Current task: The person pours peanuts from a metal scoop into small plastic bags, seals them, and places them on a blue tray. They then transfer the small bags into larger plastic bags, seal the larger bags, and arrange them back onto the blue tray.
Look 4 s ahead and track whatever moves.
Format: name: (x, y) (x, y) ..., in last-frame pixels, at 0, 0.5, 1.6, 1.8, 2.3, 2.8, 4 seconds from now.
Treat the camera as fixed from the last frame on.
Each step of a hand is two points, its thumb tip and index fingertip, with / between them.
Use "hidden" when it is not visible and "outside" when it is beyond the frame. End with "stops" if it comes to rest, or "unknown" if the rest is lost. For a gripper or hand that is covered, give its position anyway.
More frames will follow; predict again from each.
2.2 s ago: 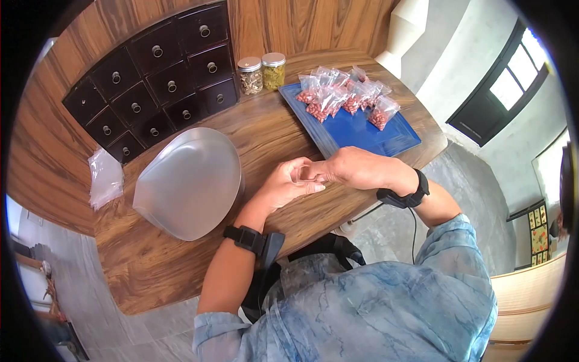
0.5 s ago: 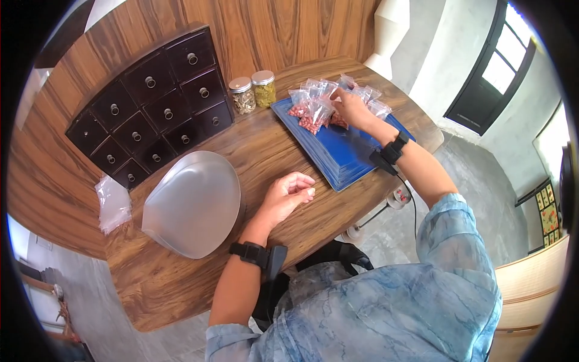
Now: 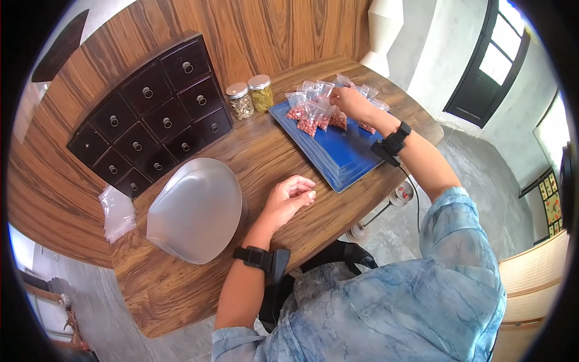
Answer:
small bag of peanuts: hidden hidden hidden hidden hidden (314, 99) (287, 182)
right hand: (332, 101)/(333, 100) (326, 104)/(327, 102) (336, 92)/(335, 91) (331, 100)/(329, 98) (334, 103)/(333, 101) (321, 97)/(319, 96) (290, 169)/(291, 172)

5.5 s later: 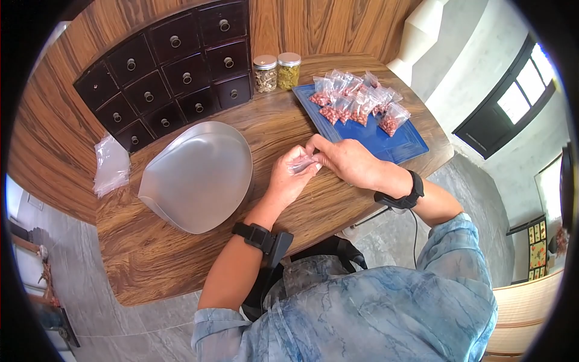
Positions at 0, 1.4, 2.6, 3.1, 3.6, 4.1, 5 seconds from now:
small bag of peanuts: (303, 163) (303, 164) (303, 162) (304, 165) (316, 119) (331, 107) (327, 113)
left hand: (314, 166)/(312, 162) (322, 169)/(310, 166) (317, 170)/(315, 158) (319, 171)/(315, 149) (309, 158)/(298, 142) (310, 164)/(304, 149) (309, 166)/(306, 154)
right hand: (317, 160)/(316, 149) (317, 127)/(312, 135) (298, 132)/(288, 132) (319, 166)/(311, 158) (334, 109)/(336, 110) (338, 94)/(342, 97) (335, 106)/(341, 95)

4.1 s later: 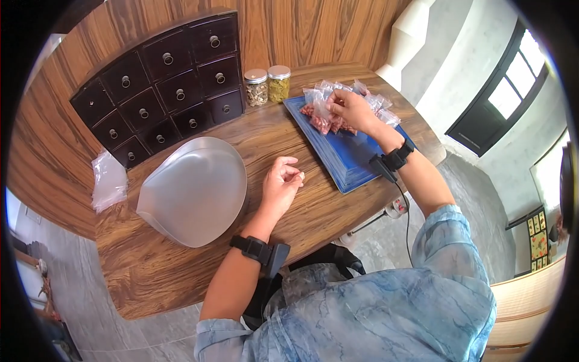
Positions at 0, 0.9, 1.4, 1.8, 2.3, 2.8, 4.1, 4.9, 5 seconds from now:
blue square tray: (346, 140) (346, 140) (346, 140) (346, 140) (346, 140) (346, 140) (342, 148) (321, 158) (316, 162)
metal scoop: (194, 192) (194, 192) (194, 192) (194, 192) (194, 192) (194, 192) (194, 192) (141, 254) (131, 260)
small bag of peanuts: (321, 118) (319, 122) (329, 117) (334, 116) (275, 166) stops
left hand: (303, 175)/(297, 161) (302, 177)/(299, 165) (303, 177)/(300, 168) (303, 177)/(300, 168) (303, 177)/(300, 168) (299, 177)/(297, 166) (314, 182)/(302, 175) (140, 316)/(140, 304) (128, 319)/(128, 307)
right hand: (328, 104)/(331, 107) (325, 117)/(331, 105) (346, 111)/(350, 109) (341, 113)/(345, 108) (345, 118)/(349, 111) (339, 146)/(339, 144) (400, 147)/(394, 140) (386, 162)/(381, 154) (381, 165)/(379, 157)

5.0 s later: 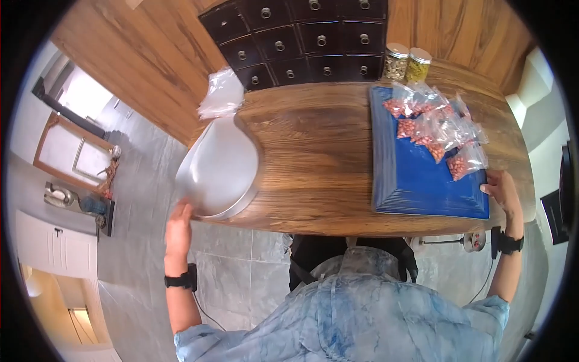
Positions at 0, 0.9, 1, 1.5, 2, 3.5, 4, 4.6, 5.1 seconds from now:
blue square tray: (428, 156) (355, 169) stops
small bag of peanuts: hidden (406, 109) (406, 109) (410, 109) (418, 109) hidden hidden (426, 120) (421, 119)
small bag of peanuts: hidden (372, 109) (372, 109) (372, 109) (372, 109) (401, 110) stops
left hand: (185, 216)/(192, 205) (328, 171)/(336, 157) (331, 156)/(341, 142) (386, 98)/(407, 89) (394, 103)/(399, 91) (414, 95)/(417, 95) (400, 94)/(405, 85) (407, 96)/(411, 95) (379, 92)/(381, 84)
right hand: (482, 189)/(483, 180) (437, 166)/(436, 167) (439, 123)/(435, 125) (439, 111)/(436, 113) (427, 116)/(424, 112) (424, 116)/(423, 112) (422, 112)/(422, 113) stops

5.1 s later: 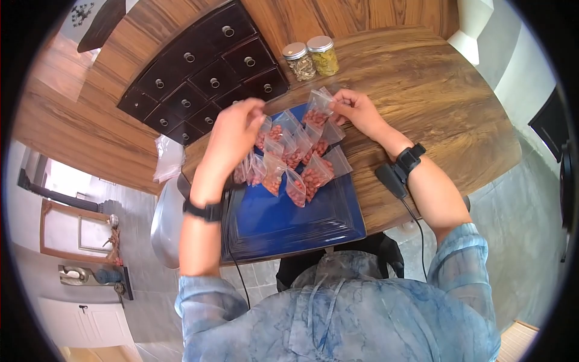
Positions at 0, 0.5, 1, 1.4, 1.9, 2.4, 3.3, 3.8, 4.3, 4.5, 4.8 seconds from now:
blue square tray: (289, 188) (282, 185) (286, 168) (298, 167) (308, 168) (307, 194) (296, 181) stops
small bag of peanuts: (336, 113) (322, 97) (266, 96) (320, 66) (334, 66) (335, 69) (312, 117) (300, 171) (286, 148) (281, 142) (280, 139)
small bag of peanuts: (316, 111) (320, 103) (274, 105) (326, 79) (335, 76) (336, 79) (313, 122) (303, 176) (308, 174) stops
left hand: (261, 119)/(264, 108) (282, 258)/(283, 244) (316, 231)/(317, 214) (342, 205)/(337, 184) (225, 183)/(219, 174) (237, 254)/(226, 251) (332, 247)/(330, 210) (285, 184)/(274, 168) (265, 148)/(263, 140) (259, 139)/(256, 135) (255, 137)/(251, 135)
right hand: (331, 105)/(331, 107) (328, 94)/(329, 96) (268, 72)/(279, 74) (314, 37)/(328, 44) (325, 36)/(342, 44) (325, 40)/(343, 46) (305, 98)/(310, 95) (302, 164)/(299, 156) (285, 134)/(286, 128) (285, 124)/(284, 119) (284, 118)/(284, 113)

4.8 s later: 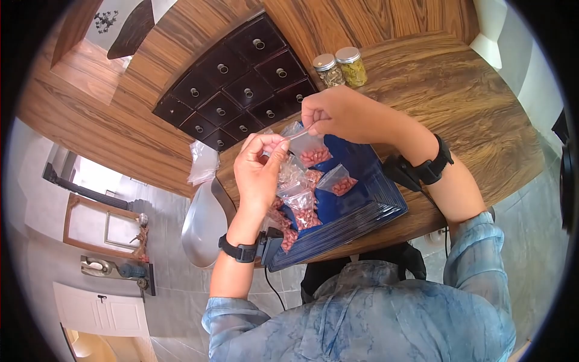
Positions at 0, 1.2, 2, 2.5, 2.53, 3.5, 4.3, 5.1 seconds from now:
small bag of peanuts: (311, 148) (313, 151) (308, 143) (323, 120) (323, 120) hidden hidden hidden
small bag of peanuts: (338, 182) (338, 182) (338, 182) (338, 182) (336, 179) (305, 154) (300, 158) (306, 163)
left hand: (288, 145)/(284, 144) (297, 142)/(295, 139) (276, 144)/(276, 143) (318, 186)/(315, 170) (319, 186)/(316, 172) (280, 159)/(282, 154) (280, 157)/(278, 151) (287, 153)/(287, 149)
right hand: (314, 129)/(315, 123) (308, 131)/(311, 127) (318, 119)/(320, 116) (331, 104)/(331, 102) (333, 103)/(333, 101) (317, 139)/(317, 133) (305, 141)/(308, 135) (302, 146)/(303, 138)

